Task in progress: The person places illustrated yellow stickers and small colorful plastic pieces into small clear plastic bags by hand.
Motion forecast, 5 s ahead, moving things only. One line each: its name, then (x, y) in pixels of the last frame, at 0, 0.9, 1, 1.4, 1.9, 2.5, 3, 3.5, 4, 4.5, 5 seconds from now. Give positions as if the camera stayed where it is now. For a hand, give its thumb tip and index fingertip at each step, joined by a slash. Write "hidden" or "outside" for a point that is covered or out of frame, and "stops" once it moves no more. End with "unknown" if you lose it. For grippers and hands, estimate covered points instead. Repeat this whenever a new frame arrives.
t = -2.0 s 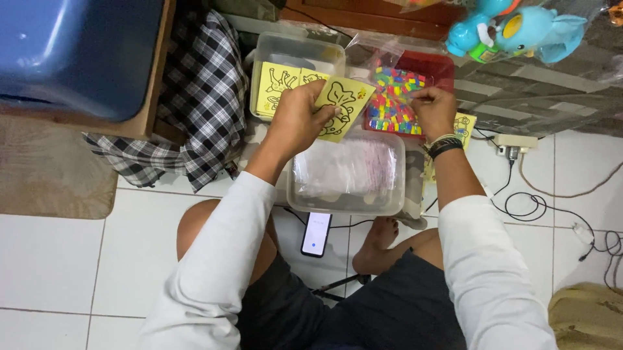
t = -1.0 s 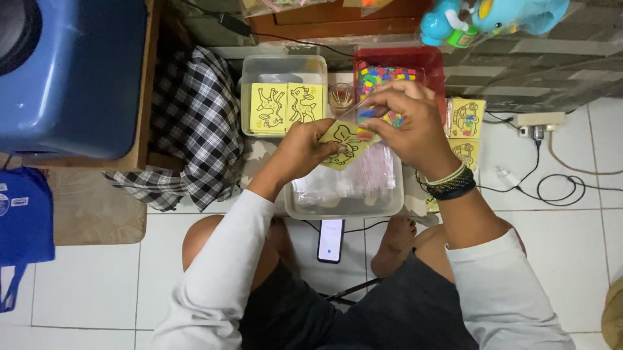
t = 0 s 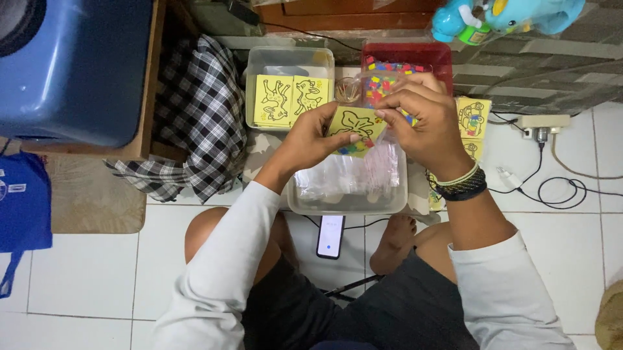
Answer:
yellow fish sticker card: (354, 130) (286, 94) (287, 93) (285, 94) (283, 94) (287, 96) (290, 96) (329, 118) (341, 142) (340, 136) (334, 136)
small clear plastic bag: (360, 115) (290, 73) (290, 73) (287, 73) (286, 72) (291, 73) (294, 73) (340, 106) (351, 127) (346, 119) (337, 123)
strip of colorful plastic pieces: (354, 147) (289, 110) (289, 111) (286, 110) (283, 112) (288, 113) (290, 113) (323, 135) (334, 157) (336, 154) (335, 149)
wooden toothpick: hidden hidden hidden hidden hidden (342, 78) (344, 75) (375, 91) (348, 120) hidden hidden
left hand: (358, 142)/(356, 120) (280, 95)/(278, 86) (280, 95)/(278, 88) (278, 96)/(274, 90) (279, 95)/(277, 88) (281, 95)/(279, 87) (281, 95)/(280, 84) (319, 126)/(316, 115) (339, 147)/(336, 139) (335, 140)/(337, 129) (343, 141)/(343, 118)
right hand: (377, 112)/(377, 109) (351, 85)/(350, 84) (344, 87)/(346, 85) (343, 90)/(350, 83) (344, 85)/(344, 82) (344, 78)/(340, 71) (351, 70)/(349, 65) (388, 84)/(398, 81) (357, 122)/(356, 113) (363, 102)/(362, 88) (352, 124)/(357, 123)

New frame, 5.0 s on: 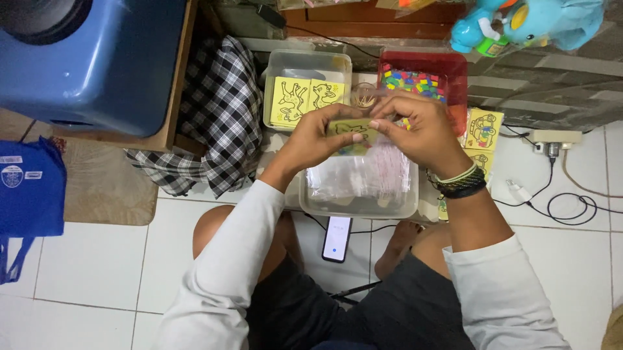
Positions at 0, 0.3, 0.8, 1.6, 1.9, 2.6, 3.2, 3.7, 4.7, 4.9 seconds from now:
yellow fish sticker card: (352, 135) (353, 135) (348, 132) (355, 126) (354, 131) (353, 129) (354, 127) (353, 131) (565, 121) (514, 175)
small clear plastic bag: (356, 122) (357, 122) (354, 117) (360, 107) (360, 114) (359, 112) (357, 119) (353, 129) (563, 122) (514, 176)
strip of colorful plastic pieces: (352, 148) (350, 149) (347, 143) (356, 141) (354, 145) (354, 141) (356, 137) (358, 145) (563, 141) (513, 191)
left hand: (361, 141)/(362, 119) (357, 127)/(360, 119) (348, 110)/(351, 107) (338, 105)/(316, 51) (355, 123)/(362, 100) (353, 116)/(359, 101) (349, 117)/(352, 107) (350, 118)/(343, 113) (409, 117)/(407, 114) (388, 117)/(387, 114)
right hand: (371, 124)/(376, 123) (371, 116)/(374, 103) (371, 113)/(372, 114) (394, 98)/(385, 101) (392, 96)/(385, 107) (372, 123)/(376, 103) (376, 117)/(378, 107) (378, 113)/(381, 112) (584, 120)/(601, 117) (528, 180)/(530, 178)

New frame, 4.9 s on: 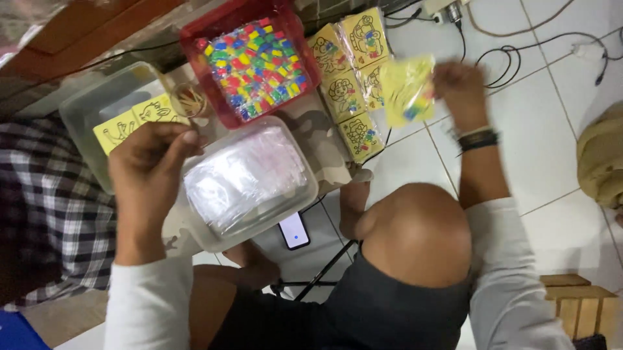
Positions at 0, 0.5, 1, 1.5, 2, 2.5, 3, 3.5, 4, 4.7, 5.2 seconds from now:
yellow fish sticker card: (407, 90) (356, 134) (358, 140) stops
small clear plastic bag: (409, 90) (356, 134) (359, 139) stops
strip of colorful plastic pieces: (419, 105) (362, 145) (364, 143) (364, 143) hidden hidden hidden hidden hidden hidden hidden
small clear plastic bag: hidden hidden hidden hidden (243, 180) (243, 181) (223, 196) (202, 183) (179, 189) (104, 179) outside
left hand: (191, 136)/(188, 133) (227, 173)/(225, 158) (238, 185)/(230, 162) (236, 178)/(236, 176) (235, 216)/(240, 193) (239, 220)/(237, 204) (210, 190)/(205, 180) (191, 193)/(197, 176) (187, 194)/(182, 178) (109, 208)/(93, 183) outside
right hand: (432, 79)/(433, 75) (367, 125)/(366, 123) (377, 113)/(374, 111) (262, 94)/(246, 77) (254, 180)/(269, 153) (255, 162)/(258, 163) (223, 181)/(216, 179) (195, 161)/(191, 148) (197, 202)/(180, 182) (112, 176)/(106, 173) (173, 153)/(117, 109)

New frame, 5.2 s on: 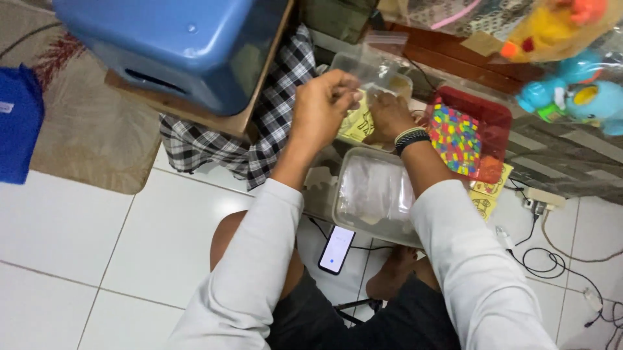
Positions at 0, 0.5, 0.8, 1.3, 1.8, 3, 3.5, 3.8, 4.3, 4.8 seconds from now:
small clear plastic bag: (376, 64) (380, 65) (384, 61) (386, 98) (451, 146) (476, 155) (486, 162) (492, 166) (498, 161) (505, 156)
yellow deer sticker card: (392, 121) (391, 120) (391, 119) (402, 130) hidden (515, 152) (483, 167) (476, 177) (481, 175) (488, 170)
left hand: (355, 97)/(358, 86) (358, 97)/(361, 84) (360, 96)/(365, 82) (370, 103)/(376, 93) (436, 140)/(438, 136) (455, 180)/(475, 165) (465, 175)/(470, 166) (477, 170)/(486, 164) (482, 167)/(484, 156) (479, 167)/(477, 158)
right hand: (369, 142)/(370, 91) (368, 139)/(382, 123) (375, 133)/(385, 99) (433, 130)/(439, 128) (560, 167)/(555, 171) (551, 166)/(557, 161) (522, 171)/(529, 169) (506, 184)/(510, 172) (511, 169)/(515, 166) (526, 165)/(526, 162)

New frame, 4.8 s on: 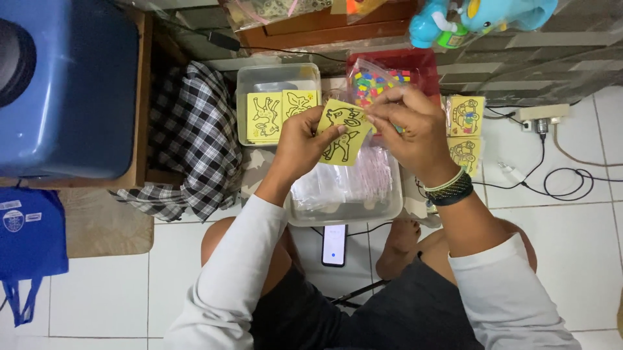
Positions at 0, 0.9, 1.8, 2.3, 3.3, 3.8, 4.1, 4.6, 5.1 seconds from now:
small clear plastic bag: (354, 113) (298, 82) (291, 85) (352, 112) (355, 116) (344, 108) (297, 96) (258, 96) (260, 89)
yellow deer sticker card: (344, 132) (291, 108) (285, 109) (334, 129) (346, 133) (331, 123) (290, 113) (255, 117) (257, 112)
strip of colorful plastic pieces: hidden (391, 101) (389, 84) (381, 97) (357, 150) (340, 141) (299, 128) (264, 130) (265, 127)
left hand: (344, 131)/(341, 123) (285, 110)/(284, 101) (281, 114)/(278, 108) (326, 135)/(329, 121) (343, 138)/(344, 126) (324, 127)/(328, 120) (280, 118)/(276, 117) (244, 124)/(243, 119) (249, 117)/(248, 106)
right hand: (369, 115)/(365, 113) (389, 108)/(392, 102) (406, 81)/(407, 73) (393, 93)/(394, 90) (365, 108)/(362, 105) (359, 113)/(358, 108) (355, 71)/(353, 64) (326, 94)/(333, 91) (337, 88)/(337, 84)

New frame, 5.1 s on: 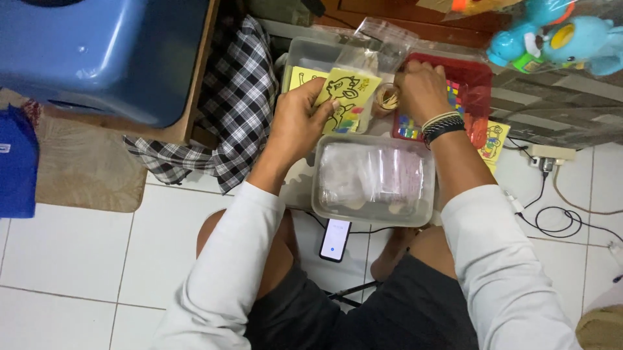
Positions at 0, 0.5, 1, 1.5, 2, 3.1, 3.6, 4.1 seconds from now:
small clear plastic bag: (358, 78) (417, 107) (438, 132) (440, 146) (445, 128) (426, 130) (439, 124) (423, 121)
yellow deer sticker card: (347, 101) (399, 120) (421, 144) (428, 155) (431, 142) (417, 148) (426, 146) (412, 137)
strip of colorful plastic pieces: (350, 120) (399, 138) (420, 161) (432, 176) (439, 161) (434, 163) (440, 164) (428, 151)
wooden toothpick: (394, 87) (492, 102) (470, 138) hidden hidden hidden hidden hidden
left hand: (335, 104)/(339, 92) (383, 124)/(387, 118) (406, 149)/(415, 138) (419, 159)/(422, 153) (423, 145)/(424, 141) (410, 115)/(420, 99) (432, 132)/(448, 80) (415, 125)/(429, 106)
right hand: (398, 91)/(398, 87) (522, 109)/(505, 107) (499, 130)/(487, 136) (449, 131)/(457, 126) (464, 129)/(470, 124) (452, 119)/(447, 127) (465, 110)/(454, 121) (439, 135)/(462, 93)

